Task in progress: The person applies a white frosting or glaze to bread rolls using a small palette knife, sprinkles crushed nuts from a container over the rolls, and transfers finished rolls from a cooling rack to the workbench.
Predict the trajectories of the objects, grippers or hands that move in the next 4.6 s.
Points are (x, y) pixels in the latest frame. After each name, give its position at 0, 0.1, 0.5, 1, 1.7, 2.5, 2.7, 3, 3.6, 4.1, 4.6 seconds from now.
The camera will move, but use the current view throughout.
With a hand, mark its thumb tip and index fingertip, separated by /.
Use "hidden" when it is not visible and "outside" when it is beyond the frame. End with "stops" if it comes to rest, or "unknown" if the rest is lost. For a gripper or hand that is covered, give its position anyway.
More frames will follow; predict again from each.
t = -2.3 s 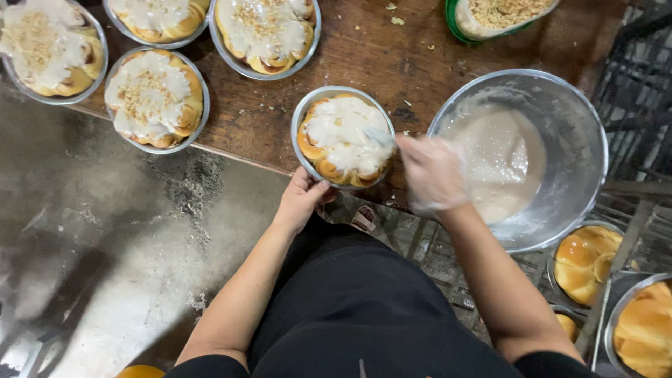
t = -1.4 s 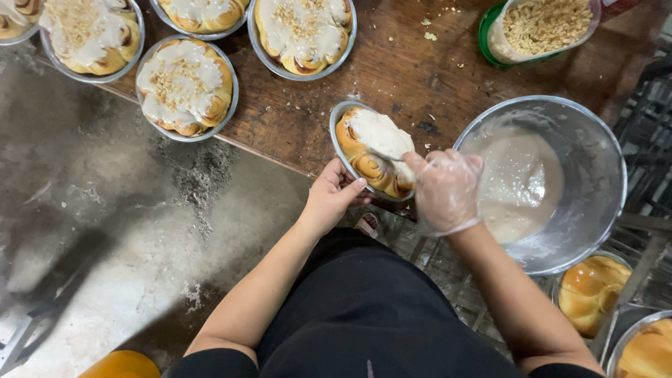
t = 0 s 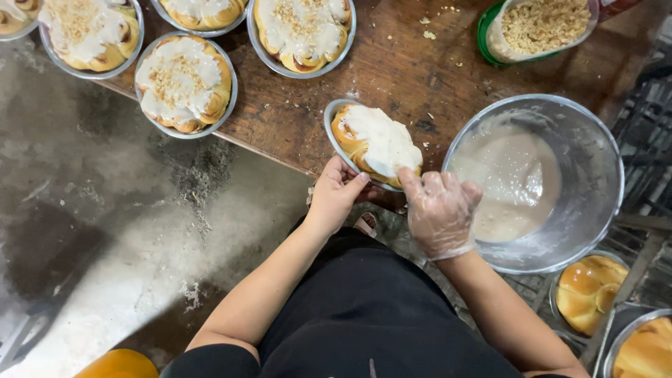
round pan of frosted rolls: (374, 145) (373, 144) (368, 142) (349, 135) (361, 141) (364, 145) (365, 146) (369, 148) (370, 149) (355, 150) (358, 147)
metal frosting spoon: (397, 172) (398, 174) (402, 183) (452, 197) (376, 154) (381, 157) (365, 159) (371, 165) (381, 162) (368, 161) (385, 164)
left hand: (364, 173)/(361, 166) (362, 175)/(360, 165) (348, 169)/(347, 157) (321, 182)/(320, 173) (349, 173)/(347, 165) (311, 162)/(309, 153) (328, 186)/(330, 179) (349, 185)/(351, 178) (355, 173)/(357, 168) (318, 163)/(319, 159) (337, 177)/(338, 170)
right hand: (417, 191)/(402, 170) (421, 193)/(406, 178) (437, 199)/(423, 191) (466, 219)/(463, 206) (402, 160)/(397, 147) (415, 168)/(405, 154) (388, 168)/(379, 150) (393, 183)/(389, 169) (409, 169)/(400, 151) (400, 173)/(384, 155) (414, 189)/(405, 167)

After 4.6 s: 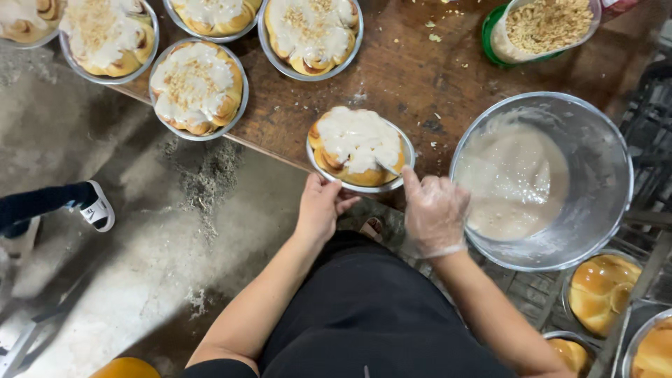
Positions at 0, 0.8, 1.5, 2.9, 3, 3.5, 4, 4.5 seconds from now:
round pan of frosted rolls: (360, 150) (353, 168) (367, 163) (381, 105) (378, 107) (372, 109) (388, 98) (378, 110)
metal frosting spoon: (386, 166) (520, 222) stops
left hand: (340, 179)/(340, 173) (308, 187)/(309, 182) (322, 180)/(326, 169) (341, 147)/(341, 128) (339, 149)/(338, 132) (330, 151)/(328, 134) (344, 134)/(344, 118) (334, 146)/(333, 127)
right hand: (416, 191)/(406, 168) (570, 177)/(570, 159) (536, 38)/(538, 37) (386, 80)/(378, 78) (392, 81)/(383, 80) (401, 53)/(393, 56) (403, 74)/(400, 63) (538, 52)/(545, 42)

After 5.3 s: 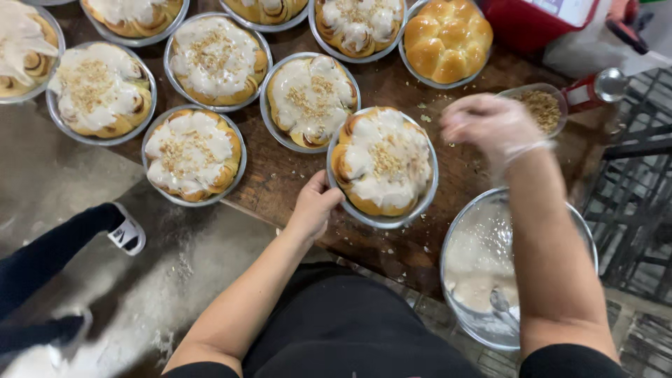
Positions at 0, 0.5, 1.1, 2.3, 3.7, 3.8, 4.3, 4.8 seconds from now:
round pan of frosted rolls: (382, 166) (377, 182) (353, 164) (312, 206) (354, 216) (358, 228) stops
large metal bowl of glaze: (519, 268) (519, 268) (519, 268) (519, 268) (519, 268) (519, 268) (519, 268) (554, 335)
left hand: (342, 193)/(346, 177) (335, 206)/(333, 198) (315, 198)/(314, 186) (279, 250)/(279, 230) (309, 238)/(307, 225) (320, 246)/(323, 236) (353, 254)/(362, 248) (457, 272)/(452, 255)
right hand: (453, 122)/(450, 117) (374, 147)/(370, 143) (372, 174)/(361, 167) (359, 155)/(348, 137) (474, 213)/(468, 207) (466, 251)/(456, 242) outside/(531, 374) outside

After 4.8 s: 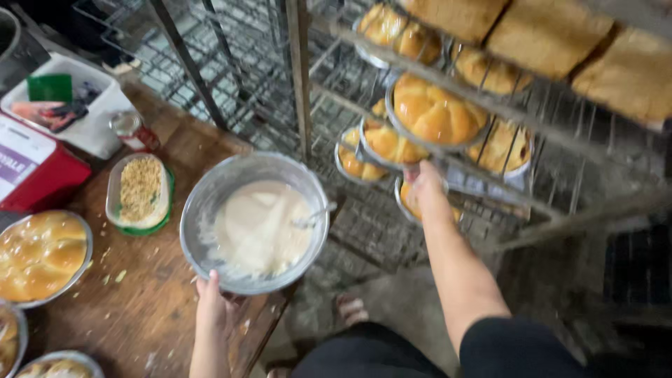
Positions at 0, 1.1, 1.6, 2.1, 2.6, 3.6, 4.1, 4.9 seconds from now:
large metal bowl of glaze: (254, 223) (226, 198) stops
small round pan of swirl rolls: (393, 138) (259, 270) (151, 299) (155, 307) stops
larger round pan of swirl rolls: (500, 147) (500, 147) (477, 156) (433, 197) (315, 199) (136, 243) (112, 283) (72, 279)
left hand: (215, 276)/(209, 269) (197, 293)/(224, 269) (130, 341)/(115, 336) (65, 352)/(99, 317) outside outside outside/(253, 377) outside
right hand: (420, 155)/(418, 154) (330, 272)/(328, 270) (463, 184)/(454, 185) (469, 210)/(457, 200) (385, 230)/(377, 198) (264, 188)/(237, 163) (252, 209)/(226, 192) (148, 235)/(143, 234)

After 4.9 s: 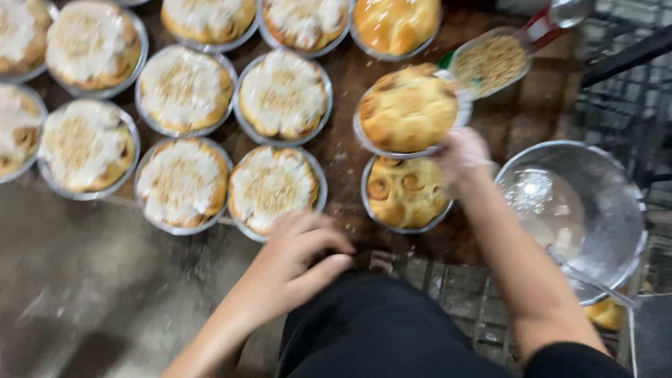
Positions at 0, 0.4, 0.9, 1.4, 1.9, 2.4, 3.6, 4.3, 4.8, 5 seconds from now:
metal frosting spoon: (556, 257) (556, 257) (537, 232) (545, 245) (525, 242) (488, 225) (493, 227) (386, 186) (384, 206) (380, 229)
large metal bowl of glaze: (568, 222) (568, 222) (568, 222) (568, 222) (561, 208) (554, 207) (584, 200) (558, 210) stops
small round pan of swirl rolls: (407, 189) (407, 189) (407, 189) (407, 189) (407, 189) (407, 189) (407, 189) (373, 192) (379, 214) (373, 212)
larger round pan of swirl rolls: (412, 110) (380, 86) (367, 94) stops
left hand: (346, 265)/(347, 255) (337, 233)/(336, 224) (338, 201)/(338, 195) (404, 226)/(403, 214) (449, 211)/(448, 213) (438, 237)/(440, 237) (489, 246)/(488, 214) (358, 233)/(360, 225) (346, 233)/(351, 227) (332, 222)/(334, 223)
right hand: (440, 132)/(436, 126) (420, 114)/(415, 108) (553, 228)/(561, 233) (559, 247)/(558, 246) (537, 258)/(522, 248) (502, 249)/(492, 236) (510, 244)/(496, 231) (408, 190)/(398, 180) (408, 217)/(399, 207) (409, 236)/(395, 226)

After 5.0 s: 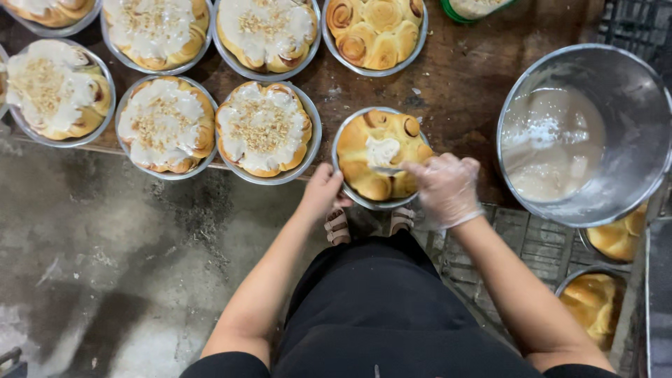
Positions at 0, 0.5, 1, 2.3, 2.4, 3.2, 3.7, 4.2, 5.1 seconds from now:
metal frosting spoon: (386, 168) (380, 158) (381, 159) (491, 156) (467, 141) (390, 162) (401, 162) (402, 165) (475, 136)
small round pan of swirl rolls: (381, 156) (374, 144) (377, 150) (378, 136) (380, 134) (370, 139) (370, 139) (376, 138) (371, 133)
left hand: (341, 172)/(343, 173) (351, 187)/(355, 180) (338, 162)/(339, 164) (354, 184)/(353, 182) (356, 180)/(354, 174) (350, 171)/(350, 160) (348, 161)/(348, 158) (350, 158)/(350, 152) (354, 178)/(351, 173)
right hand: (418, 178)/(404, 168) (413, 172)/(396, 161) (413, 168)/(400, 160) (503, 180)/(496, 168) (485, 162)/(477, 150) (430, 156)/(410, 155) (436, 180)/(422, 167) (436, 176)/(417, 167) (482, 166)/(473, 150)

